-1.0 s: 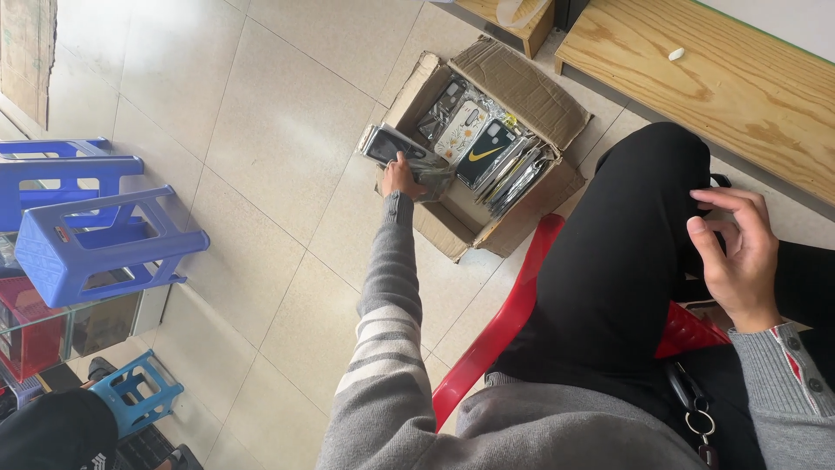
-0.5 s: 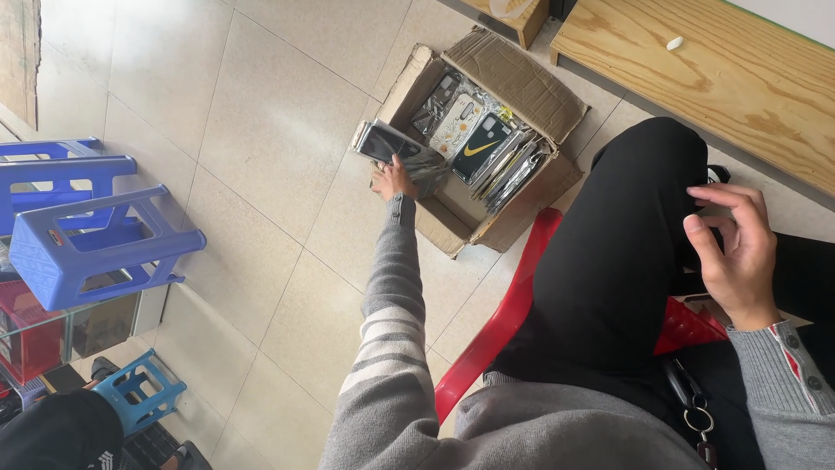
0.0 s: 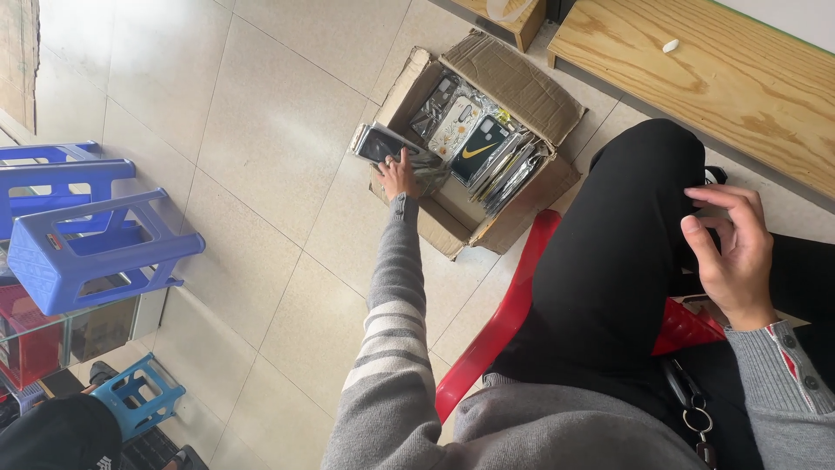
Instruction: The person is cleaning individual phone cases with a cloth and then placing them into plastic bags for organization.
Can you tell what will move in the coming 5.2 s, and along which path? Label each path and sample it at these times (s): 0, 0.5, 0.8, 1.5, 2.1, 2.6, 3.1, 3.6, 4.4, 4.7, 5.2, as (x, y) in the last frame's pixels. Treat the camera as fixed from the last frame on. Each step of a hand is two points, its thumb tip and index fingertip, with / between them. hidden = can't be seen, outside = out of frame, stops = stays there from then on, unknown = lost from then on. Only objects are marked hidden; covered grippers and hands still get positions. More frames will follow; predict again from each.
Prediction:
small stack of bagged dark phone cases: (393, 148) (393, 151) (406, 159) stops
thick bundle of bagged phone cases: hidden hidden hidden outside outside outside (817, 172) outside outside outside outside
yellow rubber band: hidden hidden hidden hidden outside outside (812, 181) (810, 243) (811, 245) (813, 247) outside
left hand: (419, 183)/(403, 146) (426, 190)/(401, 149) (467, 149)/(437, 112) (805, 192)/(794, 125) (799, 197)/(807, 161) outside (824, 244)/(783, 154) (815, 305)/(785, 194) (815, 305)/(783, 189) (810, 297)/(782, 183) (751, 304)/(793, 224)
right hand: (688, 218)/(694, 195) (692, 217)/(692, 197) (829, 193)/(824, 176) outside outside outside (794, 263)/(826, 222) (831, 273)/outside outside outside outside

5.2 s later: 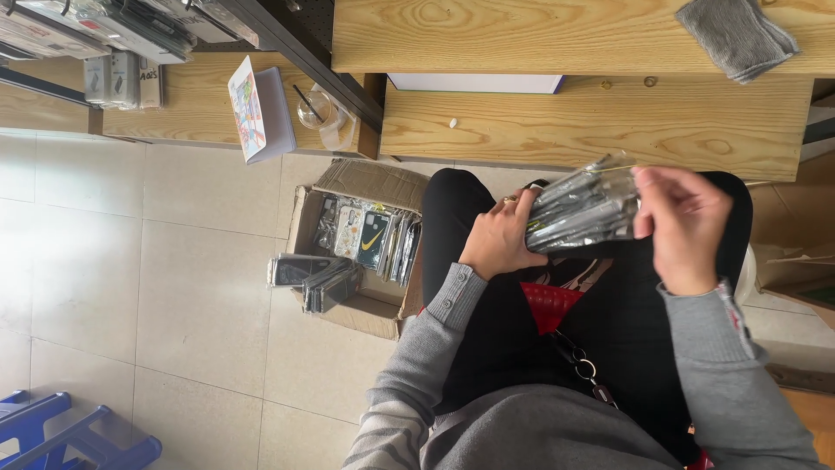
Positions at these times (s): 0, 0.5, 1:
thick bundle of bagged phone cases: (583, 209) (617, 252) (448, 15)
left hand: (551, 260)/(532, 199) (562, 303)/(568, 229) (463, 39)/(452, 41)
right hand: (641, 173)/(636, 174) (695, 156)/(685, 154) (647, 169)/(645, 171)

